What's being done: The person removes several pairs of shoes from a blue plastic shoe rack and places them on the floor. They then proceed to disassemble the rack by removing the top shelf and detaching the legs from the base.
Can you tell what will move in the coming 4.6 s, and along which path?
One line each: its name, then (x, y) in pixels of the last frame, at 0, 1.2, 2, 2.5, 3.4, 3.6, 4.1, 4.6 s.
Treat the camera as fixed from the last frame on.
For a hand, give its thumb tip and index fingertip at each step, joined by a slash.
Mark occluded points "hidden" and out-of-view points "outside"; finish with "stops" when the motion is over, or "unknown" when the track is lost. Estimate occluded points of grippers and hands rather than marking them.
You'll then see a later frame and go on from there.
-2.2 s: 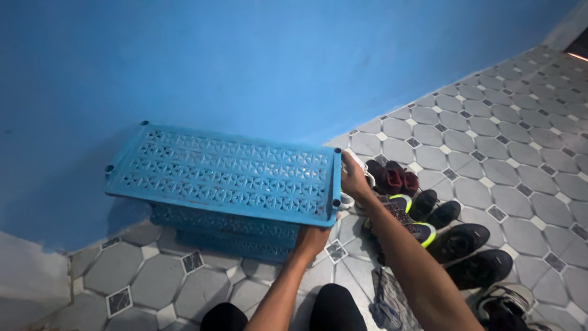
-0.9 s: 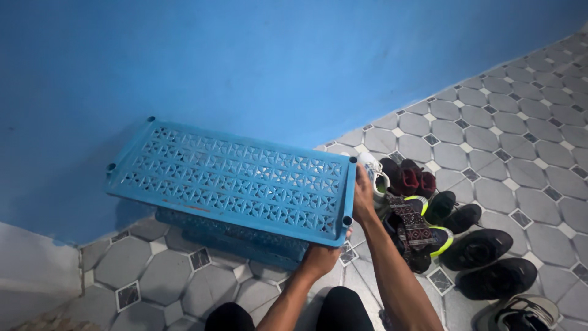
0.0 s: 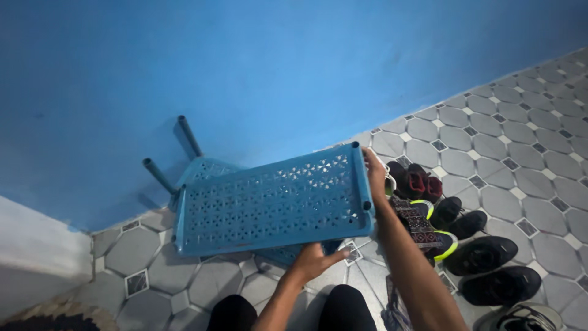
blue perforated plastic shelf panel: (276, 202) (399, 105) (411, 186) (403, 200) (394, 197) stops
blue plastic shoe rack base: (243, 207) (260, 205) stops
left hand: (346, 255)/(335, 227) (350, 175)/(352, 171) (360, 230)/(359, 226) (359, 230)/(358, 227) (331, 259)/(332, 229) (331, 258)/(331, 229) (331, 258)/(332, 231) (329, 256)/(327, 227)
right hand: (359, 161)/(358, 147) (526, 110)/(524, 98) (459, 200)/(469, 203) (455, 220)/(452, 224) (333, 208)/(333, 227) (333, 208)/(333, 226) (334, 223)/(340, 231) (339, 217)/(335, 232)

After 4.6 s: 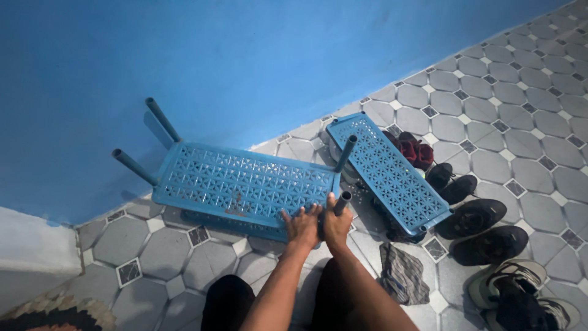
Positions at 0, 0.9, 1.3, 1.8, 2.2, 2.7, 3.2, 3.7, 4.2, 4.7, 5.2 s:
blue plastic rack leg tube: (338, 209) (376, 166) (378, 196) (395, 203) stops
blue plastic rack leg tube: (345, 154) (345, 154) (345, 154) (345, 154) (345, 154) (346, 157) (348, 159) (360, 142) (391, 124) (403, 199) (404, 202)
left hand: (322, 235)/(319, 206) (327, 237)/(327, 206) (331, 221)/(322, 211) (328, 213)/(322, 205) (330, 208)/(325, 188) (341, 201)/(332, 166) (339, 198)/(335, 174) (343, 197)/(331, 166) (341, 198)/(335, 168) (345, 197)/(339, 167) (346, 197)/(340, 169)
right hand: (331, 196)/(328, 212) (361, 172)/(365, 175) (384, 207)/(389, 198) (406, 218)/(411, 202) (399, 215)/(406, 206) (337, 167)/(342, 157) (342, 151)/(338, 163) (346, 143)/(347, 153) (387, 131)/(389, 131) (406, 205)/(406, 198) (405, 213)/(411, 203)

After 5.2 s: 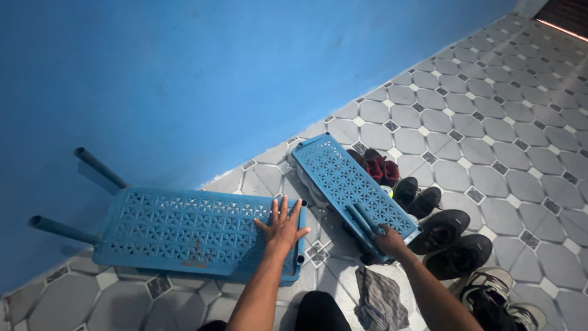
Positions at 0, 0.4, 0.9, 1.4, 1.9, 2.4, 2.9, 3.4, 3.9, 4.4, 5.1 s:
blue plastic shoe rack base: (201, 234) (203, 236) (206, 238) (247, 237) (263, 230) (262, 244) (265, 234) (254, 224) (254, 224) (254, 224) (258, 229)
blue plastic rack leg tube: (371, 223) (406, 213) stops
blue plastic rack leg tube: (101, 168) (101, 168) (101, 168) (101, 168) (101, 168) (101, 168) (101, 168) (198, 144) (200, 144) (207, 147) (292, 151)
left hand: (310, 231)/(301, 201) (306, 231)/(300, 207) (303, 233)/(297, 210) (316, 247)/(312, 222) (313, 254)/(310, 228) (277, 227)/(266, 201) (242, 209)/(224, 177) (237, 214)/(212, 173) (234, 212)/(224, 179) (243, 219)/(217, 176) (242, 215)/(235, 168)
right hand: (373, 235)/(378, 223) (353, 232)/(360, 221) (308, 237)/(305, 240) (347, 252)/(342, 248) (356, 259)/(351, 255) (353, 233)/(375, 224) (248, 179)/(258, 165) (198, 149)/(205, 154) (207, 138)/(209, 155) (206, 152)/(208, 159) (304, 159)/(307, 159)

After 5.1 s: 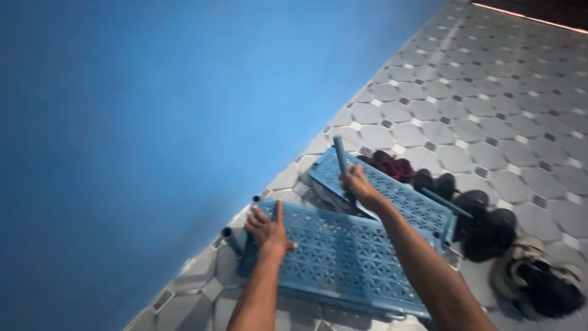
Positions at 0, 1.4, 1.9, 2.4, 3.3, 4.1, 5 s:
blue plastic shoe rack base: (342, 257) (342, 263) (343, 268) (341, 264) (347, 261) (354, 269) (337, 250)
blue plastic rack leg tube: (344, 168) hidden (361, 200) stops
blue plastic rack leg tube: (232, 243) (232, 243) (222, 250) (214, 255) (215, 255) (249, 197) (424, 206)
left hand: (296, 246)/(275, 199) (291, 249)/(276, 219) (259, 271)/(239, 263) (245, 270)/(235, 260) (244, 268)/(238, 259) (256, 262)/(242, 239) (364, 257)/(352, 222)
right hand: (344, 173)/(345, 173) (346, 208)/(345, 199) (231, 247)/(231, 229) (212, 238)/(222, 255) (217, 249)/(222, 250) (254, 197)/(258, 200) (426, 219)/(434, 213)

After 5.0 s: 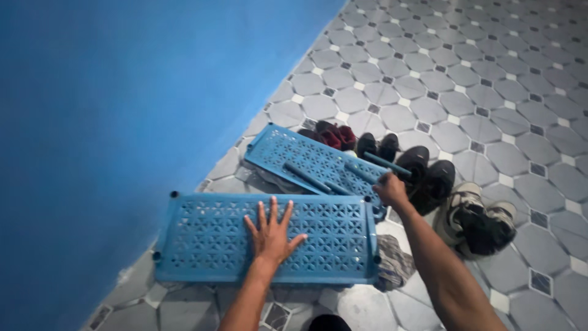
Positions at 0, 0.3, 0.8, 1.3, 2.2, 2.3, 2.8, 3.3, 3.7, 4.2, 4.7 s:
blue plastic shoe rack base: (266, 238) (271, 235) (273, 241) (259, 250) (260, 238) (257, 240) (263, 245) (265, 239) (268, 242) (275, 239) (268, 241)
blue plastic rack leg tube: (366, 176) (358, 187) (365, 192) (386, 165) stops
left hand: (306, 238)/(291, 203) (308, 232)/(293, 200) (307, 233)/(294, 205) (339, 276)/(339, 260) (361, 286)/(346, 275) (364, 285)/(350, 271) (370, 295)/(361, 292) (367, 259)/(375, 246) (367, 262)/(375, 250) (365, 281)/(386, 257) (368, 277)/(389, 259)
right hand: (374, 187)/(381, 180) (375, 197)/(375, 189) (389, 204)/(391, 193) (379, 236)/(368, 240) (370, 252)/(362, 256) (368, 252)/(361, 256) (369, 251)/(362, 257) (369, 269)/(362, 254) (348, 272)/(361, 250) (353, 264)/(360, 252) (350, 261)/(356, 258)

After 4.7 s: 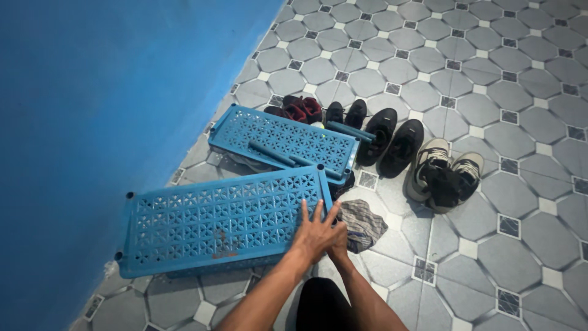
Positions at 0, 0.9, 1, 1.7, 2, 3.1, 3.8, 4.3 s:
blue plastic shoe rack base: (226, 222) (221, 227) (220, 227) (225, 232) (221, 233) (215, 234) (217, 231) (210, 234)
left hand: (327, 242)/(344, 223) (326, 185)/(311, 160) (327, 184)/(310, 168) (332, 178)/(324, 171) (329, 177)/(321, 175) (343, 227)/(328, 208) (332, 252)/(322, 224) (330, 251)/(319, 228)
right hand: (316, 230)/(323, 227) (320, 190)/(323, 174) (317, 187)/(318, 174) (318, 183)/(314, 183) (314, 183)/(313, 187) (318, 255)/(318, 238) (310, 243)/(307, 234) (306, 239)/(303, 231)

